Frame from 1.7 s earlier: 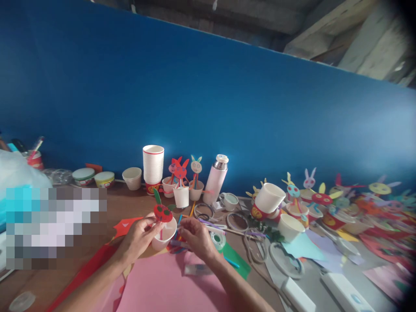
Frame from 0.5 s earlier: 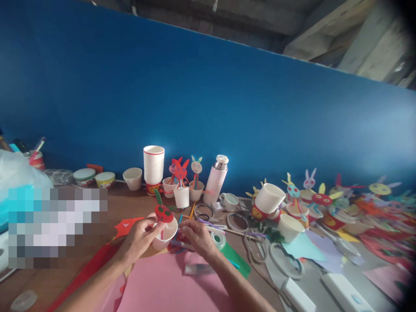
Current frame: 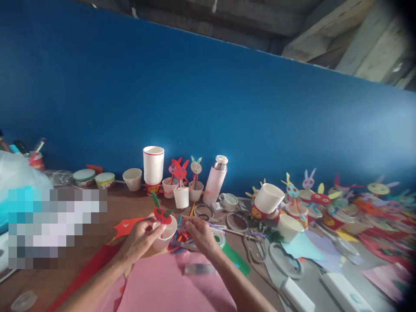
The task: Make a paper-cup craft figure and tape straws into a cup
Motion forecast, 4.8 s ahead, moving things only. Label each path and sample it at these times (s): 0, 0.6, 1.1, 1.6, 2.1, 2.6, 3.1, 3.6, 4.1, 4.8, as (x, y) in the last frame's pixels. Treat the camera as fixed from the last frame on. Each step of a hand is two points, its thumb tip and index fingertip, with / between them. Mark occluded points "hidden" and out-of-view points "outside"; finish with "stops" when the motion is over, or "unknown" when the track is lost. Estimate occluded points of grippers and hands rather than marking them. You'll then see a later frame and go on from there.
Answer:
white paper cup with red rabbit figure: (164, 231) (164, 232) (160, 232) (163, 231) (161, 231) (166, 225) (174, 227) (172, 227) (185, 231) (197, 228)
left hand: (167, 224)/(165, 231) (163, 224)/(168, 221) (154, 222)/(160, 212) (160, 224)/(163, 224) (162, 221)/(165, 221) (145, 212)/(151, 206) (141, 247)/(139, 251) (143, 231)/(135, 234) (141, 245)/(141, 244) (144, 245)/(143, 245)
right hand: (186, 221)/(181, 226) (199, 214)/(196, 212) (198, 229)/(192, 233) (185, 247)/(180, 251) (173, 239)/(169, 228) (177, 232)/(175, 234) (187, 232)/(185, 234) (185, 230)/(183, 233) (199, 226)/(198, 230) (208, 222)/(207, 225)

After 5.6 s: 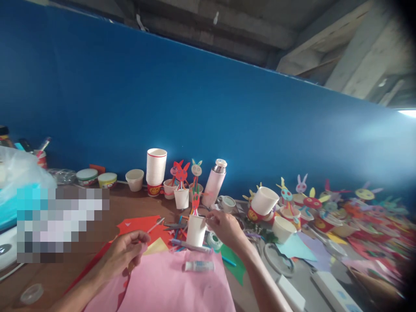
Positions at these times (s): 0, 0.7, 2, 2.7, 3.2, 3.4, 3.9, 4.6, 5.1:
glue stick: (198, 266) (198, 266) (198, 266) (198, 266) (192, 269) (179, 265) (165, 253) (177, 245) (175, 242)
small pink paper piece: hidden hidden (165, 252) (158, 250) (158, 250) (160, 248) (157, 248) (169, 245) (168, 244)
left hand: (148, 241)/(147, 242) (154, 244)/(154, 241) (154, 259)/(167, 253) (157, 248)/(157, 254) (160, 247)/(160, 254) (159, 245)/(160, 249) (160, 246)/(163, 246) (169, 247)/(173, 242) (170, 246)/(174, 237)
right hand: (210, 221)/(206, 219) (195, 228)/(190, 230) (167, 252)/(169, 261) (201, 259)/(199, 264) (195, 271)/(194, 266) (184, 268)/(180, 258) (170, 258)/(171, 255) (180, 251)/(181, 251) (178, 251)/(178, 252)

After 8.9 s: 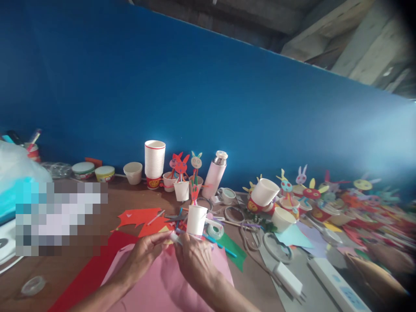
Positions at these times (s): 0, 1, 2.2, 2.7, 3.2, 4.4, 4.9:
glue stick: (177, 239) (176, 238) (174, 246) (173, 247) (172, 249) (175, 240) (175, 242)
small pink paper piece: (171, 237) (168, 237) (167, 241) (165, 236) (166, 237) (160, 227) (167, 234)
left hand: (171, 240)/(175, 233) (172, 237)/(175, 233) (170, 237)/(173, 243) (165, 230)/(167, 241) (166, 232)/(167, 244) (158, 224)/(162, 228) (169, 235)/(174, 235)
right hand: (182, 245)/(181, 245) (180, 245)/(180, 243) (177, 250)/(182, 251) (177, 251)/(181, 250) (175, 252)/(180, 252) (177, 245)/(176, 238) (177, 246)/(176, 244)

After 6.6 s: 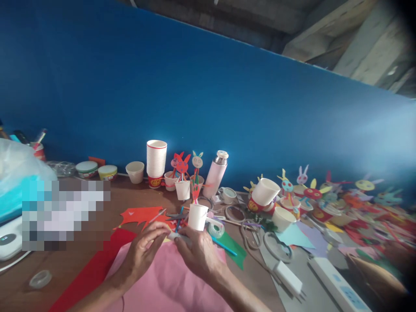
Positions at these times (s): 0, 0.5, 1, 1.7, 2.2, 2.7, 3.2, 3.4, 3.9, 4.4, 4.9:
glue stick: (179, 237) (180, 232) (178, 235) (175, 238) (175, 238) (174, 240) (175, 239) (178, 232) (218, 204) (219, 204) (220, 211)
small pink paper piece: (168, 232) (161, 227) (168, 233) (170, 236) (170, 237) (170, 238) (161, 230) stops
left hand: (168, 236)/(172, 236) (161, 229)/(165, 233) (164, 239)/(171, 236) (166, 241)/(170, 236) (169, 240)/(173, 236) (170, 239)/(173, 243) (164, 226)/(164, 233) (163, 224)/(162, 230) (162, 224)/(161, 229) (165, 227)/(164, 227) (160, 226)/(164, 227)

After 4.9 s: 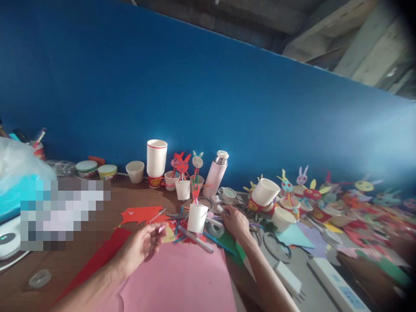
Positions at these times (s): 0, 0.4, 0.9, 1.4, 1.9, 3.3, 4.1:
small pink paper piece: (162, 229) (164, 230) (172, 234) (173, 239) (172, 242) (171, 243) (199, 210)
left hand: (159, 226)/(164, 226) (164, 230)/(167, 230) (170, 234)/(175, 231) (174, 239)/(179, 237) (173, 236)/(171, 246) (173, 241)/(172, 244) (170, 237)/(173, 242)
right hand: (224, 213)/(223, 210) (227, 207)/(226, 205) (181, 236)/(177, 242) (181, 242)/(177, 250) (181, 242)/(176, 249) (176, 247)/(169, 249) (201, 216)/(195, 215)

